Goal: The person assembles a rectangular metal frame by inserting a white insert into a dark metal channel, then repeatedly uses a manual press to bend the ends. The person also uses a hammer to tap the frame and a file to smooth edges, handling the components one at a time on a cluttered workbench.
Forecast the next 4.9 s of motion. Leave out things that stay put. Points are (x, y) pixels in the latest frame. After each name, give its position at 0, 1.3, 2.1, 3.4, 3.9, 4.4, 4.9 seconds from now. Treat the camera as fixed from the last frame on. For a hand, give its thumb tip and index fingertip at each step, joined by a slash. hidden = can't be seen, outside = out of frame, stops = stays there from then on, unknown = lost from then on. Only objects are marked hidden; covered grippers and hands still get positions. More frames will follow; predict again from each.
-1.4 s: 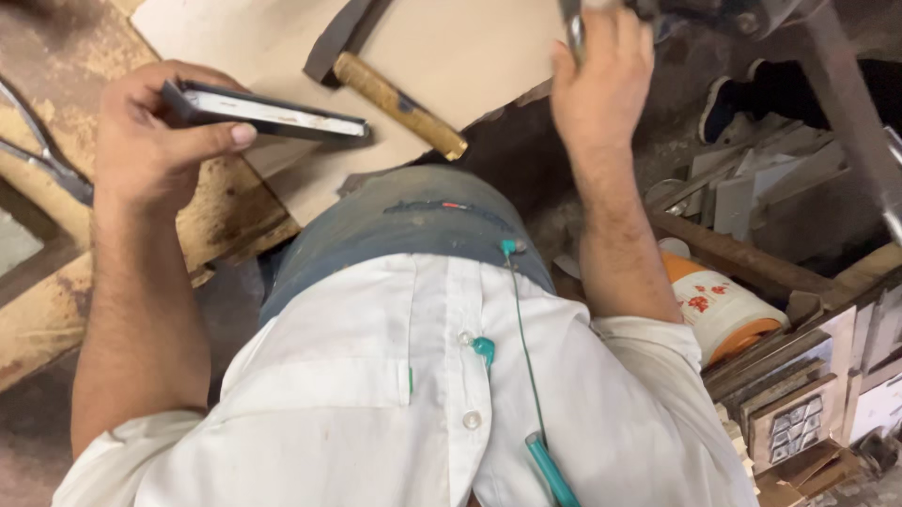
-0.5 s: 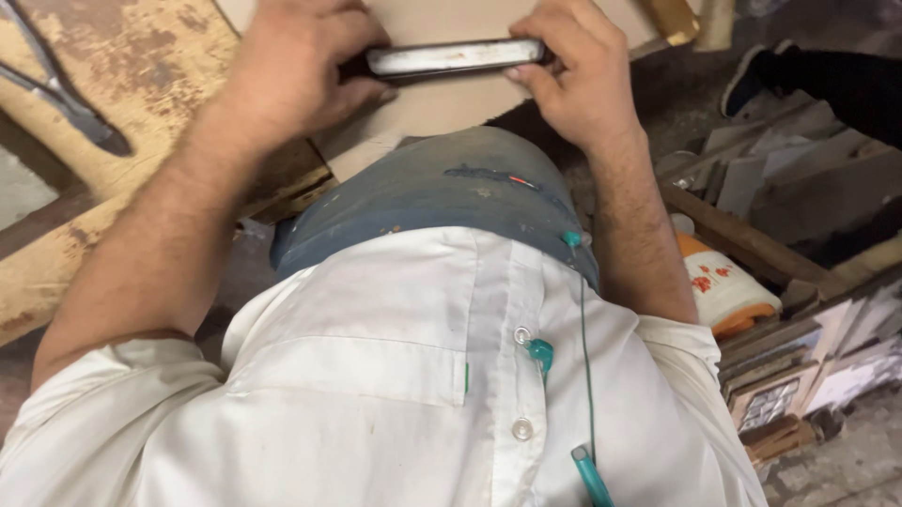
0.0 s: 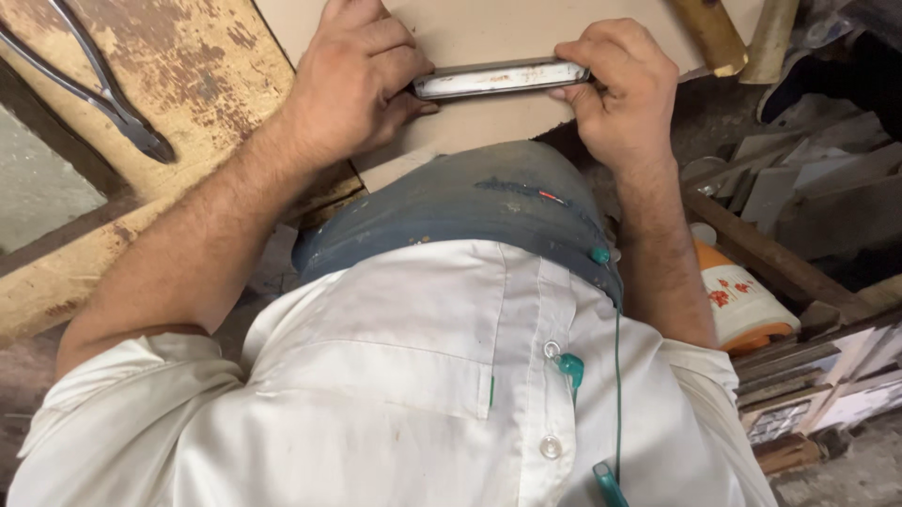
dark bent metal strip frame: (499, 85) (490, 80) (516, 88) hidden hidden outside outside
white rectangular insert: (499, 79) (485, 73) (503, 77) (551, 83) stops
left hand: (417, 101)/(415, 75) (410, 92)/(428, 80) (418, 106)/(443, 100) outside outside outside outside
right hand: (558, 85)/(568, 52) (561, 81)/(540, 70) (587, 84)/(568, 81) outside outside outside outside

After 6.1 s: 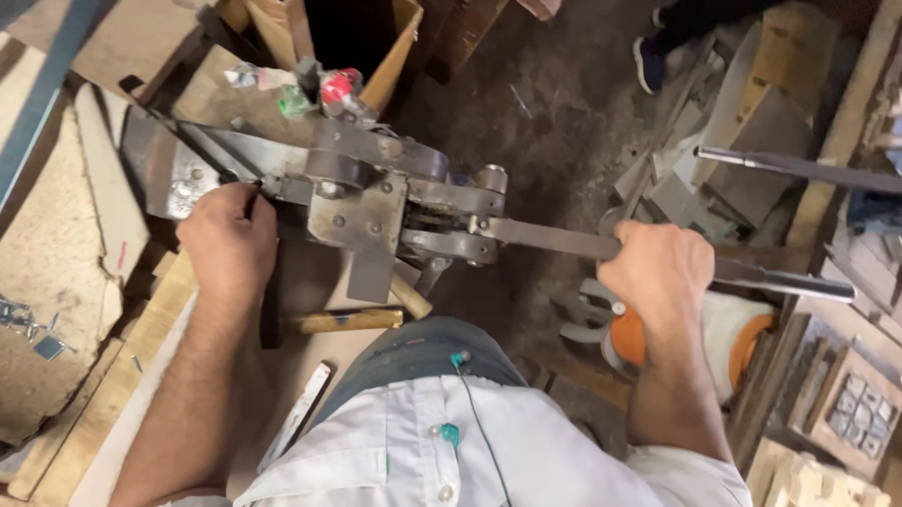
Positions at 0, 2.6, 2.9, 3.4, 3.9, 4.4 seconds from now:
dark bent metal strip frame: (218, 152) (134, 468) (165, 448) (288, 420) (289, 421) (285, 412)
long steel press lever: (665, 258) (624, 236) stops
left hand: (259, 196)/(255, 190) outside (208, 495)/(202, 501) (256, 500)/(265, 486) (233, 474)/(217, 446) (242, 456)/(234, 445)

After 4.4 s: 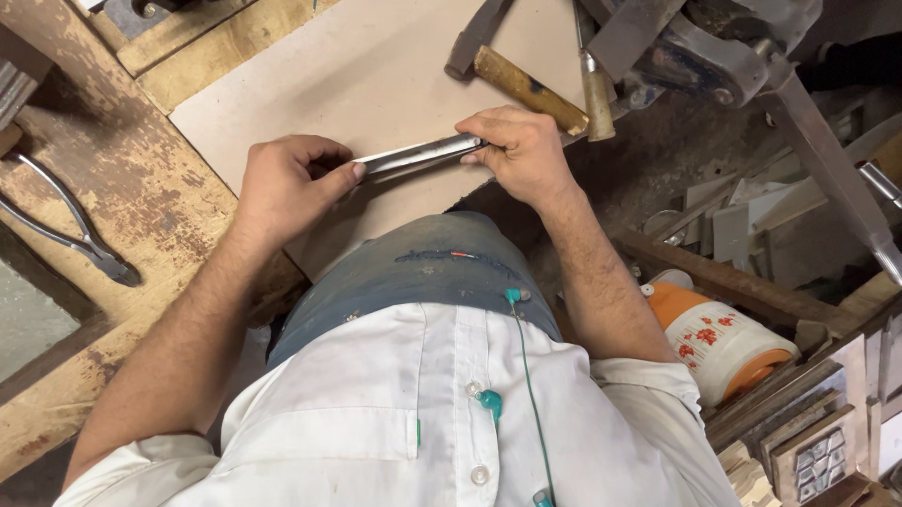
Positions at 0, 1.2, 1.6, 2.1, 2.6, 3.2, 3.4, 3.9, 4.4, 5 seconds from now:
dark bent metal strip frame: (420, 156) (415, 154) (414, 154) (414, 160) (414, 161) (415, 153) (420, 155) (424, 157) (422, 151) (416, 126)
white rectangular insert: (420, 154) (415, 152) (414, 152) (413, 156) (413, 157) (416, 158) (421, 162) (425, 162) (422, 156) (414, 132)
left hand: (362, 172)/(349, 162) (346, 163)/(347, 150) (348, 162)/(346, 151) (356, 167)/(342, 147) (352, 161)/(335, 143) (335, 160)/(342, 158) (333, 170)/(341, 160) (347, 177)/(346, 170) (365, 166)/(349, 126) (380, 90)/(377, 75)
right hand: (465, 155)/(460, 124) (464, 159)/(458, 116) (467, 159)/(457, 115) (475, 155)/(474, 108) (472, 131)/(483, 131) (475, 149)/(473, 133) (480, 150)/(482, 135) (475, 154)/(478, 134) (472, 177)/(477, 155) (445, 199)/(442, 157)

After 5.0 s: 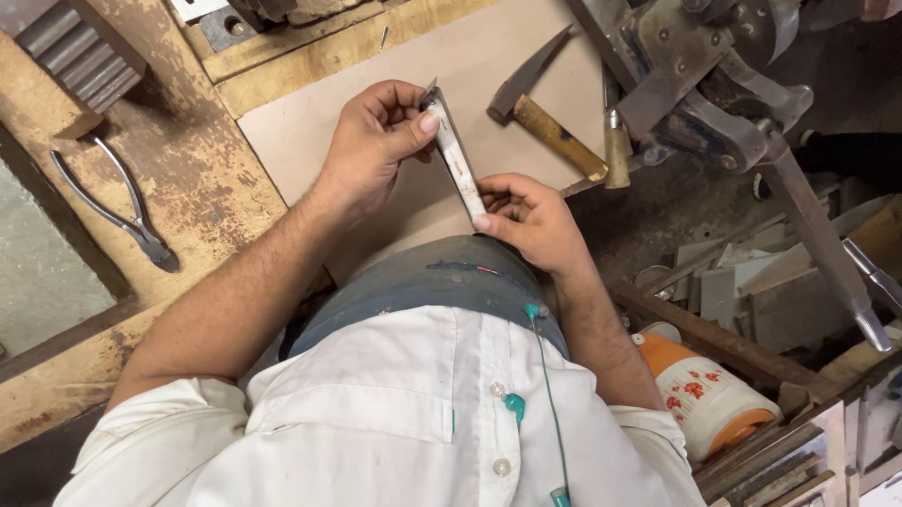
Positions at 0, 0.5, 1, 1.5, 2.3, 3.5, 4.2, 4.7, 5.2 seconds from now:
dark bent metal strip frame: (459, 155) (452, 167) (454, 166) (452, 156) (469, 152) (472, 138) (568, 167) (755, 235) (763, 246)
white rectangular insert: (457, 161) (454, 174) (450, 174) (452, 160) (469, 157) (487, 143) (576, 178) hidden hidden
wooden-handled hammer: (547, 130) (547, 130) (547, 130) (547, 130) (547, 130) (547, 130) (554, 207) (754, 307) (873, 246)
left hand: (436, 120)/(431, 108) (441, 114)/(433, 117) (433, 110)/(420, 89) (436, 107)/(416, 78) (454, 122)/(429, 68) (474, 140)/(488, 120) (600, 124)/(607, 151) (794, 226)/(774, 224) (798, 233)/(772, 233)
right hand: (476, 223)/(476, 186) (475, 223)/(480, 177) (472, 228)/(479, 174) (472, 223)/(475, 166) (461, 220)/(482, 146) (473, 191)/(491, 163) (552, 220)/(558, 178) (735, 327)/(774, 303) (859, 282)/outside

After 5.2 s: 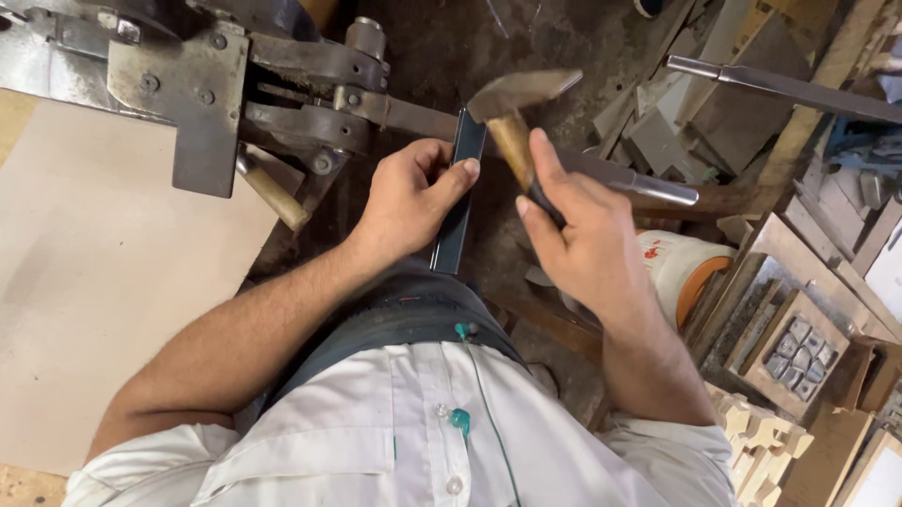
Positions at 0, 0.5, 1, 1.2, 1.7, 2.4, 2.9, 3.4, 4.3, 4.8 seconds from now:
dark bent metal strip frame: (458, 193) (458, 188) (336, 209) (179, 280) (42, 402) (23, 452) (115, 383) (114, 380) (73, 434) (70, 420)
white rectangular insert: hidden hidden (376, 193) (252, 241) (150, 322) (149, 359) (184, 321) (185, 319) (174, 361) (153, 344)
wooden-handled hammer: (517, 152) (518, 154) (451, 219) (329, 258) (172, 292) (175, 272) stops
left hand: (474, 163)/(466, 170) (474, 163)/(463, 170) (325, 193)/(350, 189) (142, 236)/(208, 247) outside/(32, 362) outside (109, 425)/(59, 404) (100, 422)/(74, 413) (55, 482)/(34, 492) (65, 480)/(67, 454)
right hand: (529, 199)/(552, 128) (527, 202)/(550, 131) (446, 266)/(461, 199) (343, 300)/(319, 248) (174, 344)/(149, 317) (106, 416)/(67, 412) (151, 360)/(119, 341) (150, 358)/(126, 356) (124, 380)/(65, 392) (91, 401)/(61, 415)

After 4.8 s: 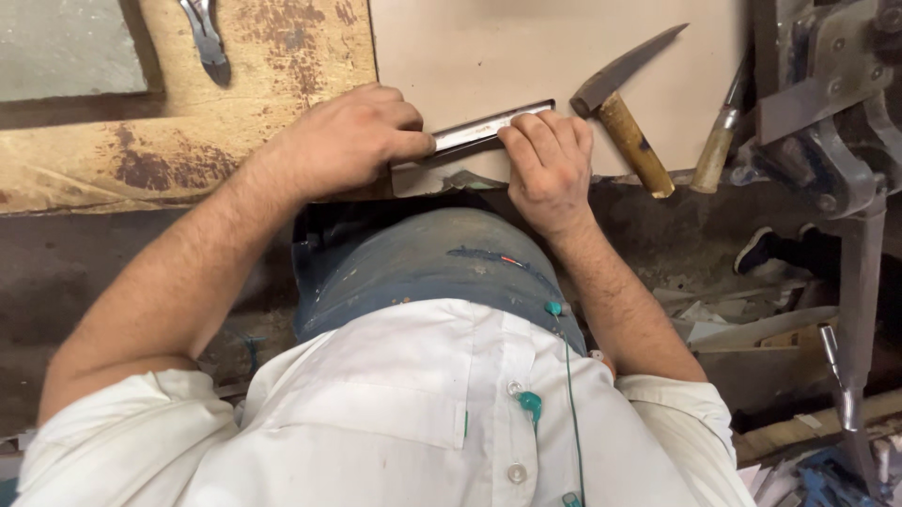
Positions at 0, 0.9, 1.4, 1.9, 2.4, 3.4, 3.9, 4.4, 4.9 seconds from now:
dark bent metal strip frame: (486, 131) (499, 129) (517, 120) (619, 120) (843, 34) outside outside outside outside
long steel press lever: (860, 313) (860, 313) (860, 313) (860, 313) (845, 295) (760, 350) (771, 364) (756, 347) (766, 373)
left hand: (394, 151)/(432, 142) (462, 122)/(452, 118) (477, 107)/(468, 104) (557, 145)/(588, 131) (745, 79)/(772, 68) outside outside outside outside
right hand: (515, 139)/(505, 126) (521, 141)/(515, 132) (546, 143)/(536, 133) (663, 111)/(664, 111) (899, 169)/outside (825, 305)/(840, 307) (826, 311)/(847, 308) (819, 303)/(833, 309) (823, 308)/(834, 307)

